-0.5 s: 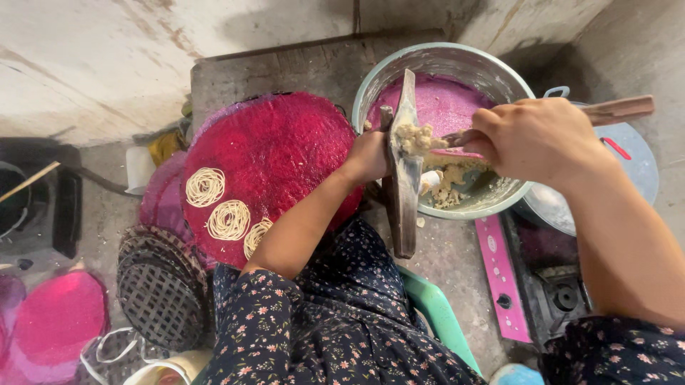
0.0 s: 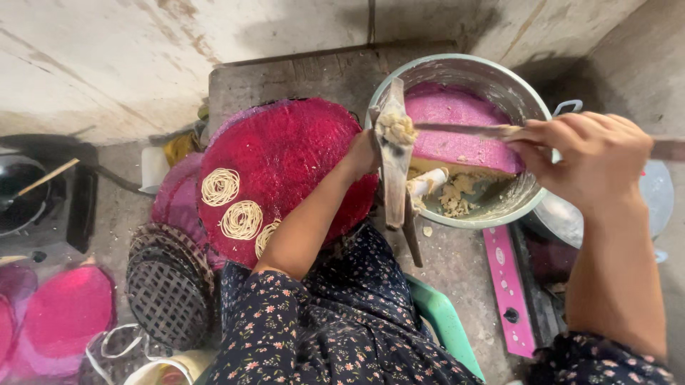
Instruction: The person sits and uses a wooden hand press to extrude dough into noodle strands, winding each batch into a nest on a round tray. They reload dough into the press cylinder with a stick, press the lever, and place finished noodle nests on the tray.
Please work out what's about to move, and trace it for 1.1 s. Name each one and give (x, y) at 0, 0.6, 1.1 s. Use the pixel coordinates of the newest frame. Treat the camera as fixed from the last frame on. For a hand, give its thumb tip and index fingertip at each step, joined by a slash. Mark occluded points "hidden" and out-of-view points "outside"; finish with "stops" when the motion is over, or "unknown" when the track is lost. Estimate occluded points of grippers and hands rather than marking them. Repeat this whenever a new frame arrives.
wooden noodle hand press: (394, 153) (414, 152) (423, 156)
flat wooden dough stick: (546, 137) (491, 156) (483, 162)
left hand: (398, 147)/(398, 142) (410, 142)/(405, 136) (414, 150)/(410, 148)
right hand: (514, 137)/(535, 134) (483, 158)/(495, 155) (467, 159)/(481, 160)

